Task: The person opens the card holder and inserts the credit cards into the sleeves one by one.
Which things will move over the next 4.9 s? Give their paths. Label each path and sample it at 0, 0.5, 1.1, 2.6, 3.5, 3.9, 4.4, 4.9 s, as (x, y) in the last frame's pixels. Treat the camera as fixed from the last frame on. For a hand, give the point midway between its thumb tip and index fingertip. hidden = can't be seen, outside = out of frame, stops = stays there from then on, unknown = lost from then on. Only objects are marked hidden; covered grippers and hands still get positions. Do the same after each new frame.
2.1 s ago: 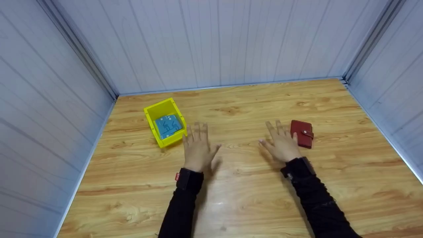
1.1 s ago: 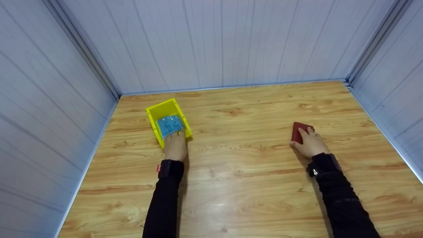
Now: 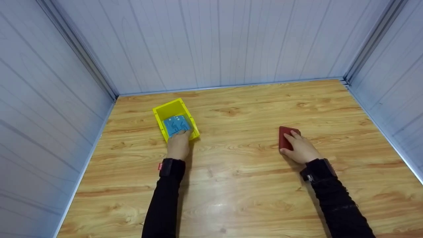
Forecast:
yellow plastic bin: (176, 122) (188, 120) (203, 120) (233, 121) (251, 123) (259, 125) (267, 127) (270, 128)
red card holder: (290, 140) (279, 145) (268, 151) (248, 165) (242, 169) (241, 173) stops
left hand: (188, 133) (199, 134) (211, 134) (238, 136) (254, 141) (261, 144) (267, 147) (271, 148)
right hand: (281, 140) (271, 146) (261, 153) (242, 168) (237, 171) stops

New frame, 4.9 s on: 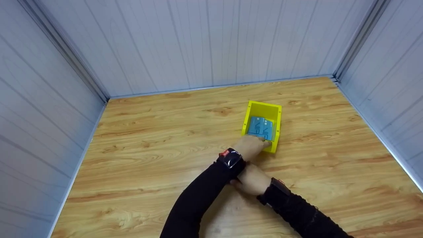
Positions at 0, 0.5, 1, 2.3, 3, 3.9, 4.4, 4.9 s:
left hand: (263, 147) (258, 139) (234, 145) (227, 166) (228, 167) (227, 167) (227, 167) (242, 174)
right hand: (227, 170) (227, 172) (228, 164) (230, 163) (233, 162) (246, 156) (251, 163) (251, 163)

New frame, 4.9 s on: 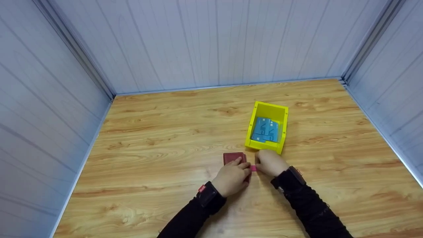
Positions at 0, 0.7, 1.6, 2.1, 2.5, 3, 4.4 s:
red card holder: (236, 167) (236, 168) (227, 168) stops
left hand: (247, 175) (235, 169) (213, 171) stops
right hand: (256, 164) (256, 164) (256, 164) (252, 154) (255, 123) (260, 119) (264, 125)

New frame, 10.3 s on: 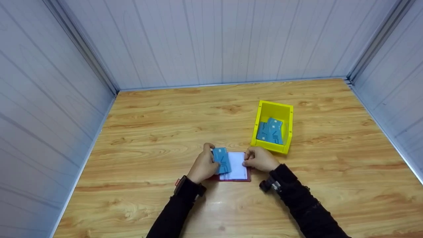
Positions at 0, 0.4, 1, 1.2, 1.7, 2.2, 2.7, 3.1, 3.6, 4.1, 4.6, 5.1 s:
blue VIP card: (222, 161) (225, 166) (233, 165) stops
left hand: (214, 154) (218, 159) (224, 159) (226, 160) (230, 160) (219, 161) (217, 164) stops
right hand: (243, 161) (242, 161) (242, 161) (243, 161) (243, 162) (242, 160) (248, 144) (261, 120) (263, 130) (265, 134) (265, 129) (268, 127)

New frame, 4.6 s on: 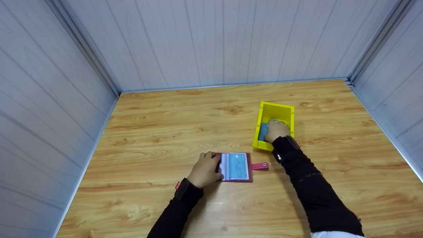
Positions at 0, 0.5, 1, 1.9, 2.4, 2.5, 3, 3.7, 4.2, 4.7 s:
blue VIP card: (237, 166) (237, 166) (237, 166) (237, 166) (237, 166) (237, 166) (240, 162) (235, 162) (224, 163) (220, 165)
blue VIP card: (273, 126) (270, 127) (269, 122) (249, 157) (252, 158) (251, 158) (252, 158) (252, 157) (248, 157) (241, 159)
left hand: (218, 165) (218, 165) (218, 165) (218, 165) (232, 165) (235, 166) (241, 167) (235, 161) (216, 154) (211, 157)
right hand: (267, 130) (269, 127) (271, 117) (252, 154) (253, 154) (254, 154) (254, 154) (254, 154) (252, 154) (243, 154)

